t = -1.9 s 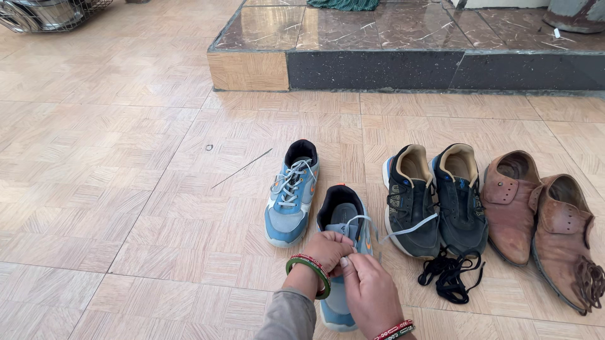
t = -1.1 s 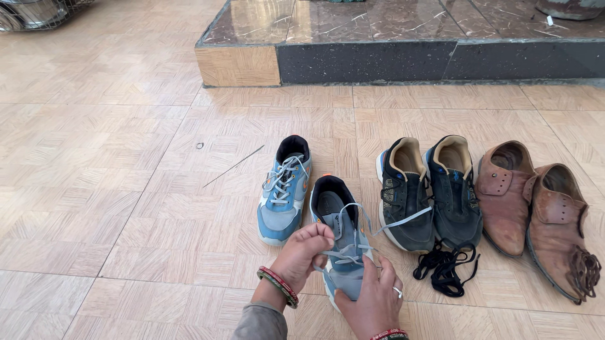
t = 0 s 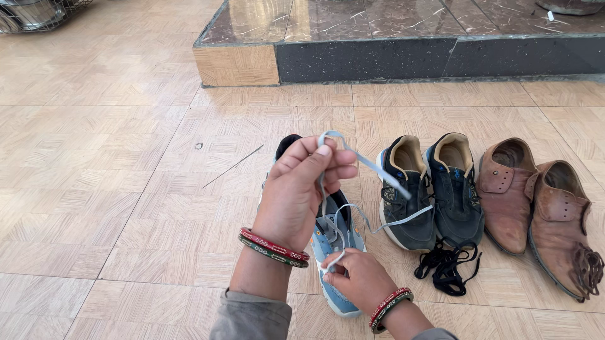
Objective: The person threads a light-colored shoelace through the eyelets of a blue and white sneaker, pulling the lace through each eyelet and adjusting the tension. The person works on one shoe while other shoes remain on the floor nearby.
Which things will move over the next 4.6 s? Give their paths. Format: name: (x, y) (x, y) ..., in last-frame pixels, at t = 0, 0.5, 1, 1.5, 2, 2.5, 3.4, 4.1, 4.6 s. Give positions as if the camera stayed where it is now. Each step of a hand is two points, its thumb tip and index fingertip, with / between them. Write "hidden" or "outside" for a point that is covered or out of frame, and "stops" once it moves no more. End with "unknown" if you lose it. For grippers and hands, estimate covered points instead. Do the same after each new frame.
light grey shoelace: (331, 194) (341, 205) (325, 208) (342, 205) (367, 218) (371, 216) (405, 251) (365, 243) (362, 244)
left hand: (322, 149)/(333, 148) (251, 159)/(257, 159) (198, 152)/(209, 150) (266, 149)/(266, 147) (362, 190)/(352, 190) (372, 202)/(365, 207) (366, 259)/(364, 262) (342, 247)/(345, 244) (345, 247)/(347, 244)
right hand: (322, 275)/(321, 261) (374, 221)/(369, 222) (380, 224)/(373, 224) (404, 231)/(399, 231) (403, 221)/(400, 200) (372, 210)/(364, 197) (447, 179)/(446, 180) (367, 246)/(366, 248) (366, 245)/(366, 247)

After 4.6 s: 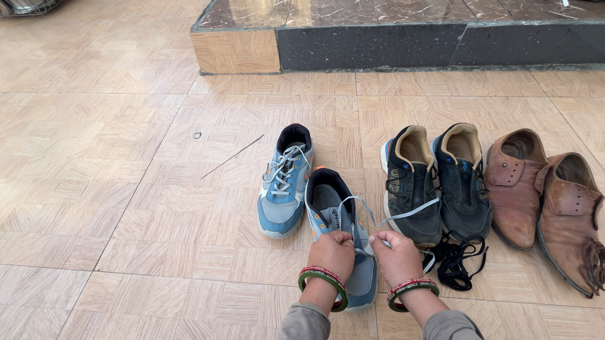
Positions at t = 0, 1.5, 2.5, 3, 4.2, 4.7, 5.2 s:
blue and white sneaker: (341, 232) (340, 229) (333, 224) (336, 239) (335, 244) (342, 248) (347, 254)
light grey shoelace: (367, 238) (364, 240) (358, 244) (323, 216) (329, 224) (329, 224) (338, 229)
left hand: (349, 241)/(351, 238) (349, 243)/(342, 239) (338, 238)/(336, 237) (269, 157)/(270, 166) (312, 249)/(328, 242) (321, 249)/(328, 250) (337, 249)/(338, 246)
right hand: (371, 238)/(371, 241) (360, 253)/(369, 229) (333, 305)/(346, 272) (332, 305)/(349, 273) (356, 253)/(346, 240) (357, 249)/(358, 246) (366, 246)/(357, 239)

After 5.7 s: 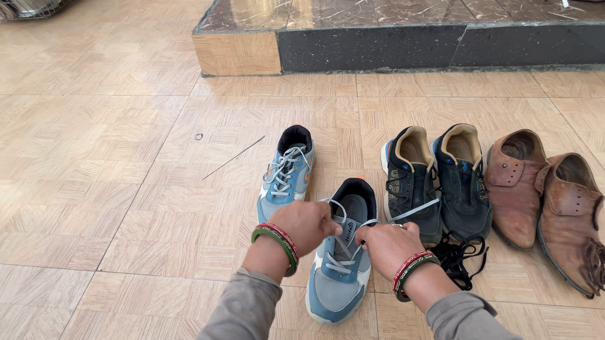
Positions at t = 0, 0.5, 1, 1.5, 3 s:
light grey shoelace: (340, 236) (327, 220) (306, 220) (312, 240) (334, 249)
left hand: (339, 230)/(321, 227) (293, 183)/(297, 175) (157, 170)/(152, 155) (292, 190)/(297, 181) (322, 236)/(323, 237)
right hand: (369, 245)/(360, 246) (341, 240)/(342, 239) (349, 241)/(350, 242) (349, 234)/(343, 226) (342, 241)/(337, 233)

